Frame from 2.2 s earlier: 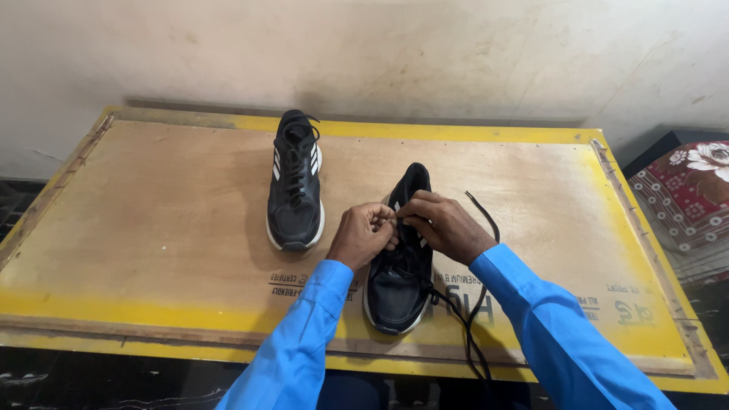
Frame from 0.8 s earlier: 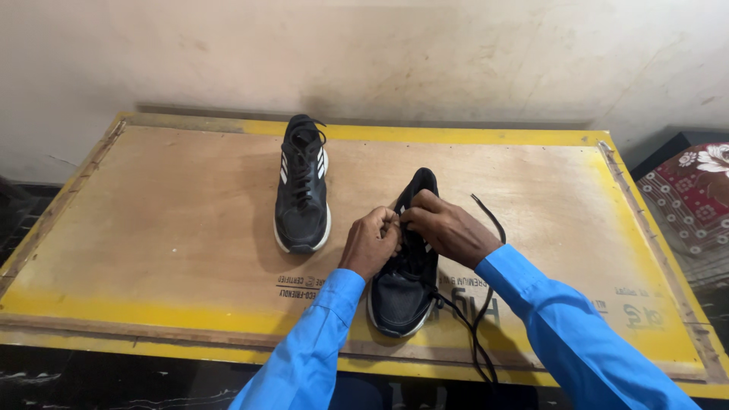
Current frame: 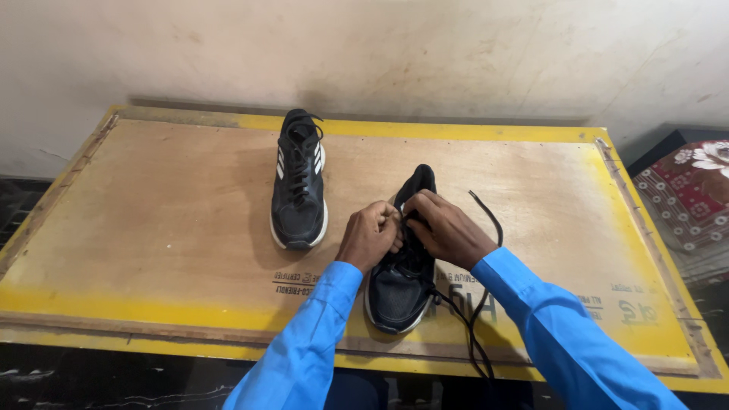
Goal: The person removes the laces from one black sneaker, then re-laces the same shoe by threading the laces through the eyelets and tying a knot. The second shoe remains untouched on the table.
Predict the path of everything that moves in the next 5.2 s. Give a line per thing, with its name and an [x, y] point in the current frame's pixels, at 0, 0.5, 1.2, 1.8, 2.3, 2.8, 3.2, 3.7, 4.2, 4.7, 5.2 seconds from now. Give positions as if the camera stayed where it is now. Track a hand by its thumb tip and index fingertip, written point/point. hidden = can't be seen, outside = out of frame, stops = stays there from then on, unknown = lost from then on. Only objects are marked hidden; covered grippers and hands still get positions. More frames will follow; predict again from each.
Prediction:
black sneaker with white stripes: [403, 257] [404, 252] [406, 247] [410, 249] stops
black shoelace: [457, 303] [432, 279] [435, 277] [442, 288] [441, 286] [448, 297] [449, 294] [450, 305] [446, 307] [452, 312] [448, 316]
left hand: [396, 216]/[398, 221] [320, 179]/[332, 182] [345, 192]/[338, 180] [396, 242]/[388, 199] [398, 240]/[389, 211] [389, 236]/[384, 227] [383, 236]/[376, 224] [397, 247]/[386, 228] [401, 242]/[394, 234] [399, 244]/[391, 227] [405, 238]/[394, 234]
right hand: [412, 225]/[412, 212] [439, 240]/[413, 211] [423, 245]/[431, 234] [421, 255]/[429, 225] [430, 255]/[418, 243] [433, 257]/[416, 234] [443, 256]/[441, 241] [412, 254]/[418, 255] [407, 223]/[418, 224] [418, 251]/[421, 243] [404, 238]/[398, 234]

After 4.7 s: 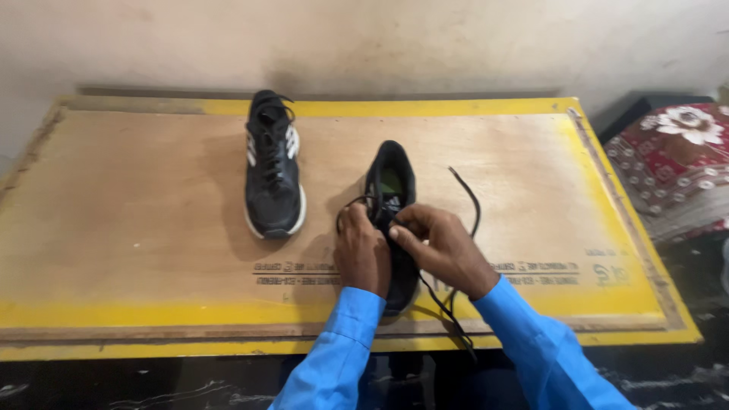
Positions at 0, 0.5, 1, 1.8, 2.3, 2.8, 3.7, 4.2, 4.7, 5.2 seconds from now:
black sneaker with white stripes: [393, 231] [388, 232] [387, 234] [377, 224] [378, 226] [374, 225] [372, 227] stops
black shoelace: [431, 290] [427, 295] [426, 290] [435, 297] [456, 245] [461, 239] [425, 271] [425, 273] [414, 274] [415, 279]
left hand: [374, 228]/[364, 211] [379, 222]/[368, 219] [380, 229]/[362, 208] [349, 218]/[341, 208] [359, 220]/[339, 207] [365, 228]/[344, 213] [358, 224]/[338, 202] [358, 214]/[335, 195] [326, 193]/[328, 202] [319, 213]/[303, 191]
right hand: [394, 233]/[396, 225] [378, 222]/[371, 218] [358, 210]/[357, 208] [437, 313]/[442, 305] [444, 239]/[447, 214] [383, 213]/[390, 212] [378, 189]/[382, 192] [380, 210]/[377, 180] [380, 224]/[387, 172] [381, 224]/[395, 183]

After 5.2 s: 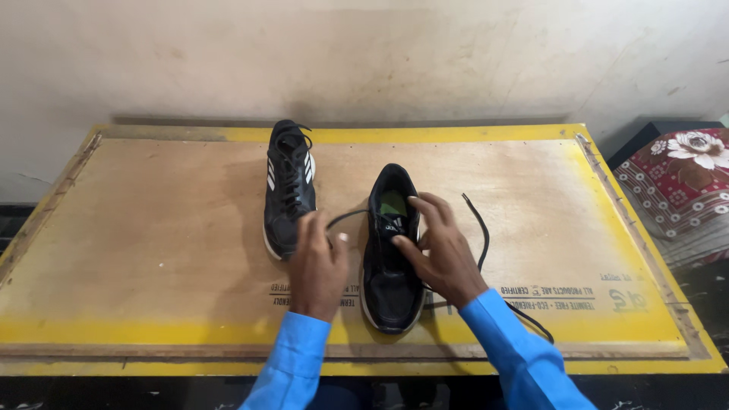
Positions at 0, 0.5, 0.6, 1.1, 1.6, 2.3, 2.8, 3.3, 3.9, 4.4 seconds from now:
black shoelace: [433, 298] [441, 290] [441, 293] [464, 272] [445, 280] [458, 263] [439, 272] [450, 285] [422, 286] [414, 286]
left hand: [340, 231]/[325, 209] [384, 243]/[368, 212] [379, 244]/[369, 215] [372, 248]/[368, 219] [372, 248]/[365, 218] [377, 246]/[369, 217] [438, 295]/[437, 255] [419, 291]/[413, 252] [414, 294]/[412, 265] [387, 280]/[373, 251]
right hand: [400, 243]/[414, 203] [421, 285]/[426, 281] [427, 283]/[431, 283] [468, 274]/[474, 276] [421, 272]/[422, 269] [464, 268]/[461, 265] [443, 277]/[439, 270] [462, 286]/[458, 279] [434, 288]/[431, 280] [452, 285]/[447, 280]

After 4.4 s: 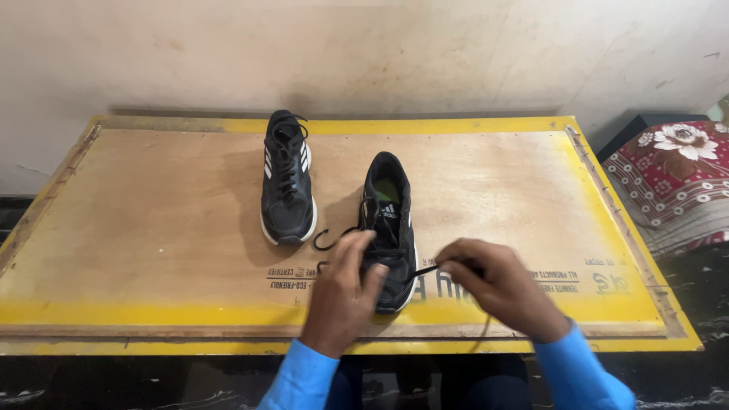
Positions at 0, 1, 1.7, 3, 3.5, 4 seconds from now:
black shoelace: [408, 273] [345, 261] [355, 269] [348, 281] [339, 275] [350, 258]
left hand: [381, 266]/[368, 238] [340, 261]/[342, 257] [387, 282]/[388, 279] [335, 282]/[338, 283] [392, 299]/[393, 282] [359, 260]/[358, 256]
right hand: [443, 271]/[439, 267] [450, 267]/[444, 266] [412, 378]/[414, 344] [414, 311]/[405, 299] [395, 298]/[396, 293] [385, 257]/[379, 243]

